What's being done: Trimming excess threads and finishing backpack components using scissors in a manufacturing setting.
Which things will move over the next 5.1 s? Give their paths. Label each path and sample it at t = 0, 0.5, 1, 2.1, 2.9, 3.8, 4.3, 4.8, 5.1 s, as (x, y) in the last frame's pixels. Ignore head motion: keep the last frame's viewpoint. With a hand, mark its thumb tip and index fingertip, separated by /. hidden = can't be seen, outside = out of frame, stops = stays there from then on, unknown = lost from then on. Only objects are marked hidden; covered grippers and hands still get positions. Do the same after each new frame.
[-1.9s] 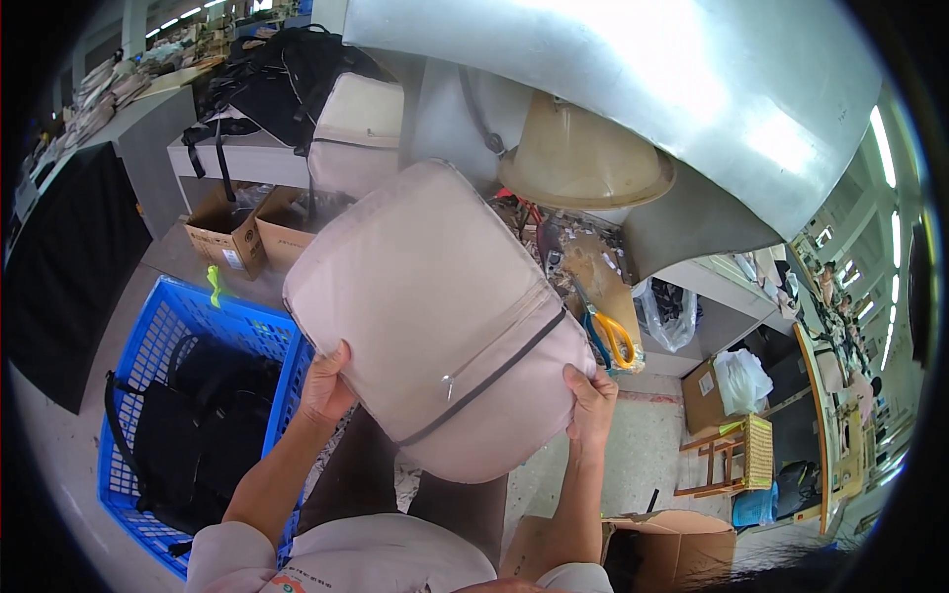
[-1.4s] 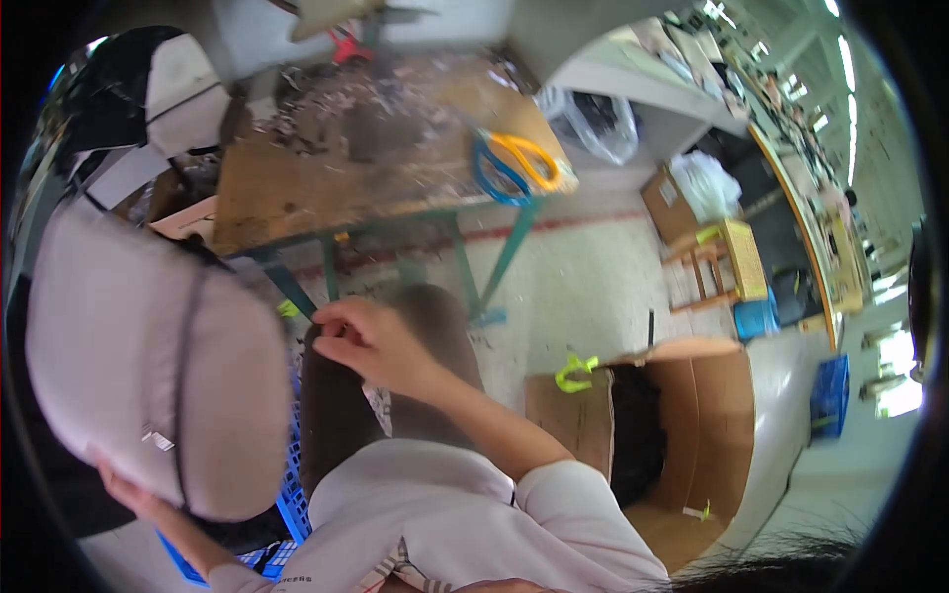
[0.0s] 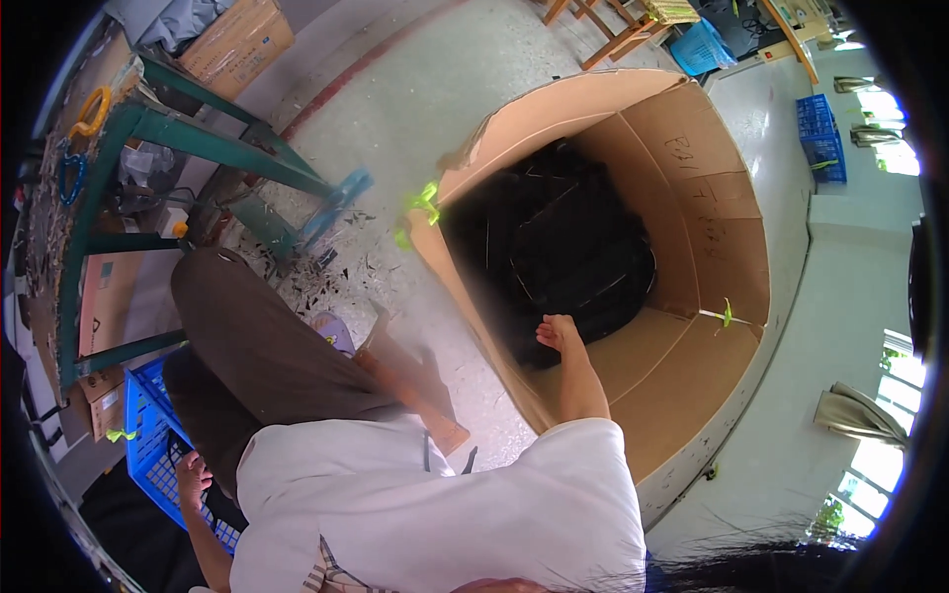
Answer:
beige and black backpack panel: (575, 255) (575, 255) (574, 257) (540, 302) (117, 498) (123, 468) (124, 475) (119, 483) (116, 482)
scissors with blue and yellow handles: (77, 141) (77, 141) (77, 141) (77, 141) (77, 142) (167, 350) (158, 368) (152, 364) (156, 359)
left hand: (200, 460)/(199, 453) (208, 488)/(210, 482) (211, 477)/(212, 473) (266, 265)/(265, 169) unknown
right hand: (541, 319)/(541, 320) (537, 297)/(537, 301) (548, 295)/(540, 310) (472, 313)/(446, 277) (54, 172)/(54, 147) (156, 410)/(125, 345) (143, 423)/(123, 371) (140, 420)/(119, 365) (144, 419)/(131, 366)

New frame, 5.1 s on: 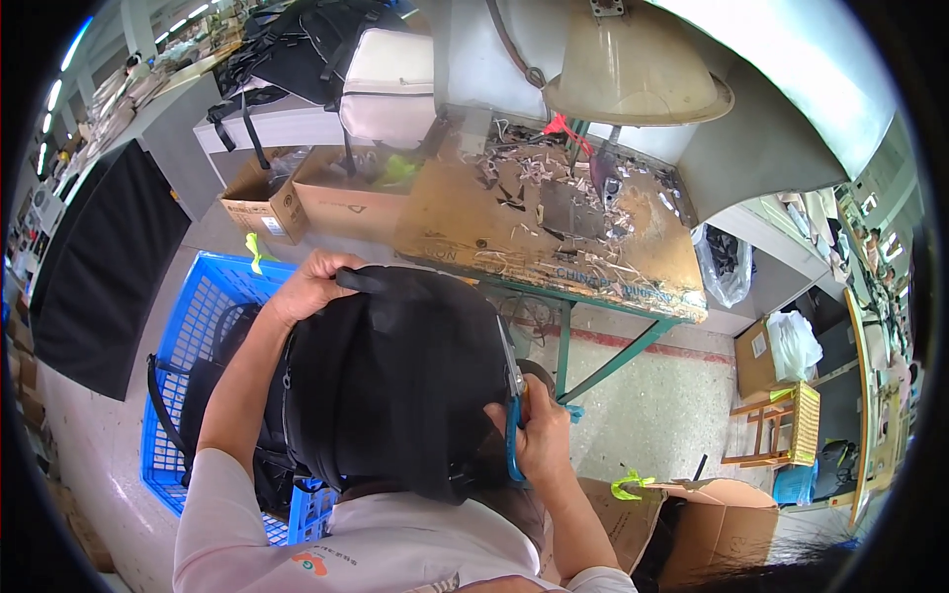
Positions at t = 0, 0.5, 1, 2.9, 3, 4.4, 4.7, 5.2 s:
beige and black backpack panel: (393, 378) (397, 378) (409, 368) (428, 327) (432, 317) (450, 313) (434, 291) (457, 229)
scissors with blue and yellow handles: (515, 393) (531, 395) (551, 386) (556, 364) (561, 354) (581, 414) (636, 327) (610, 273)
left hand: (363, 293)/(373, 280) (371, 294)/(380, 280) (383, 279)/(393, 266) (387, 224)/(404, 206) (393, 214)/(411, 197) (337, 305)/(341, 271) (386, 217)/(393, 199) (481, 155)/(485, 146)
right hand: (488, 410)/(524, 383) (506, 412)/(537, 384) (518, 402)/(535, 378) (509, 366)/(532, 347) (518, 356)/(538, 341) (547, 412)/(570, 385) (595, 327)/(634, 283) (567, 266)/(587, 254)

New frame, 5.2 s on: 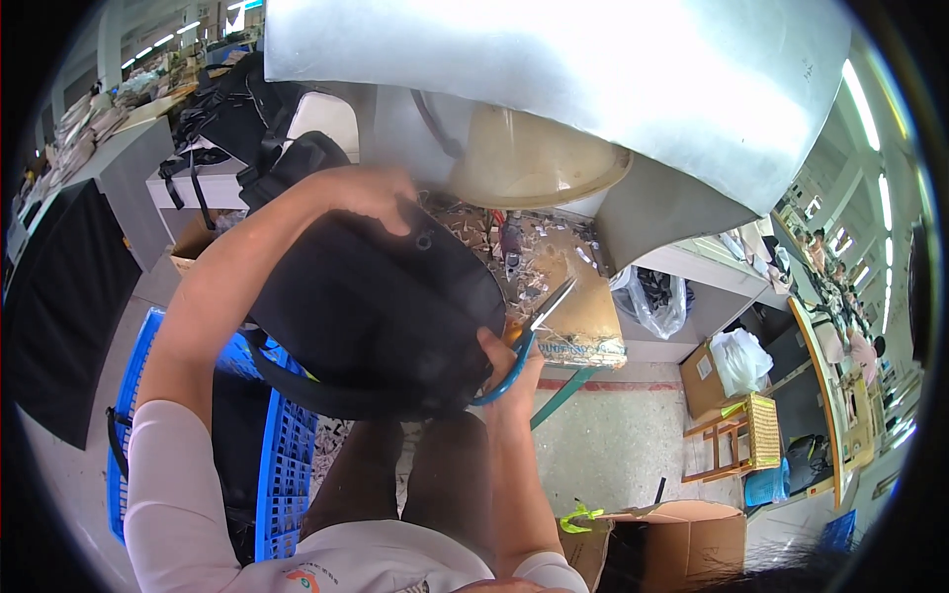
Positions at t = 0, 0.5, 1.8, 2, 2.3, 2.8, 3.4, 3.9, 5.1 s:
beige and black backpack panel: (378, 304) (385, 289) (263, 376) (297, 388) (342, 398) (389, 381) (419, 357) (428, 365) (244, 396)
scissors with blue and yellow handles: (525, 334) (525, 324) (337, 410) (418, 404) (508, 403) (563, 412) (586, 371) (594, 386) (455, 342)
left hand: (397, 233)/(402, 223) (411, 216)/(413, 207) (258, 354)/(261, 363) (240, 335)/(218, 319) (259, 343)/(262, 319) (337, 311)/(337, 293) (372, 259)/(366, 250) (388, 268)/(381, 258) (164, 381)/(160, 342)
right hand: (481, 332)/(501, 318) (488, 318)/(501, 305) (330, 428)/(338, 390) (386, 415)/(413, 372) (462, 425)/(492, 379) (523, 425)/(549, 399) (554, 377)/(569, 356) (562, 397)/(578, 375) (388, 371)/(420, 305)

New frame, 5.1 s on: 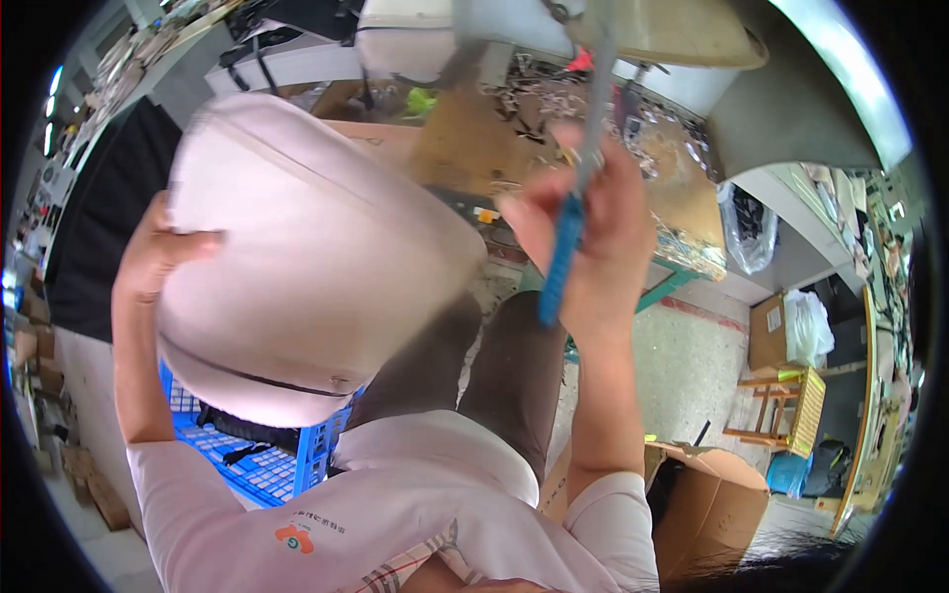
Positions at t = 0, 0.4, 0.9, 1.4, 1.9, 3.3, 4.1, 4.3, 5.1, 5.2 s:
beige and black backpack panel: (304, 259) (246, 226) (421, 181) (475, 179) (488, 187) (517, 208) (333, 351) stops
scissors with blue and yellow handles: (575, 200) (443, 362) (631, 299) (674, 269) (688, 266) (720, 298) (658, 381) (713, 334) (699, 239) (696, 229)
left hand: (210, 249)/(210, 208) (122, 252)/(149, 224) (274, 202)/(308, 176) (337, 188)/(368, 168) (353, 193)/(385, 174) (405, 221)/(438, 201) (292, 279)/(308, 282) (301, 280)/(311, 283) (591, 442)/(661, 519) (503, 465)/(550, 488)
right hand: (486, 226)/(537, 149) (400, 383)/(422, 327) (583, 293)/(619, 271) (632, 265)/(660, 245) (648, 261)/(675, 239) (682, 293)/(708, 269) (639, 379)/(672, 364) (698, 344)/(717, 338) (704, 236)/(704, 235) (700, 228)/(699, 228)

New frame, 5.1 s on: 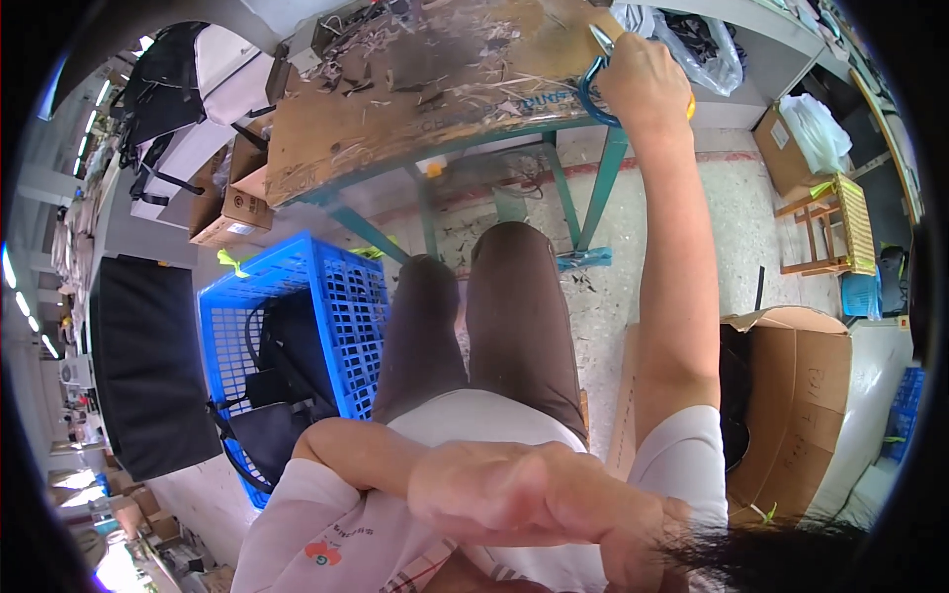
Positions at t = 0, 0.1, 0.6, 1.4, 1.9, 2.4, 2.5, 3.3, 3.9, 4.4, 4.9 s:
beige and black backpack panel: (734, 393) (734, 393) (734, 393) (734, 393) (780, 352) (748, 401) (754, 407) (420, 338) (388, 253) (350, 296) (352, 251)
left hand: (459, 431)/(592, 536) (423, 459)/(442, 491) (555, 438)/(627, 584) (615, 375)/(633, 333) (616, 368)/(634, 326) (706, 409)/(752, 385) (703, 418)/(733, 407) (229, 357)/(200, 260) (247, 292)/(235, 255) (220, 294)/(219, 260) (230, 240)/(228, 220)
right hand: (618, 64)/(621, 64) (609, 58)/(611, 60) (743, 188)/(754, 170) (664, 416)/(668, 410) (679, 436)/(678, 438) (710, 467)/(736, 447) (695, 484)/(731, 463) (591, 592)/(593, 533) (405, 484)/(393, 468) (490, 385)/(513, 263) (478, 280)/(483, 240)

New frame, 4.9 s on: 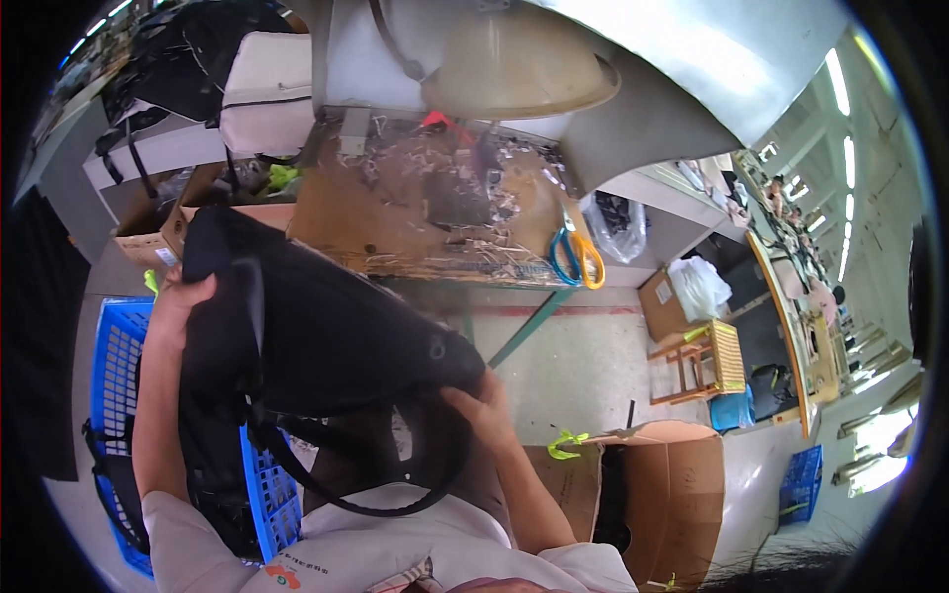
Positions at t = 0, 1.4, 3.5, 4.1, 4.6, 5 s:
beige and black backpack panel: (319, 341) (337, 225) (334, 314) (262, 443) (314, 307) (373, 309)
left hand: (213, 280)/(213, 257) (243, 134)/(247, 130) (221, 299)/(225, 244) (217, 177)/(213, 216) (393, 119)/(329, 148) (325, 186)/(317, 173)
right hand: (446, 392)/(451, 361) (463, 247)/(464, 234) (425, 345)/(415, 330) (351, 335)/(347, 318) (390, 370)/(409, 343) (463, 295)/(454, 292)

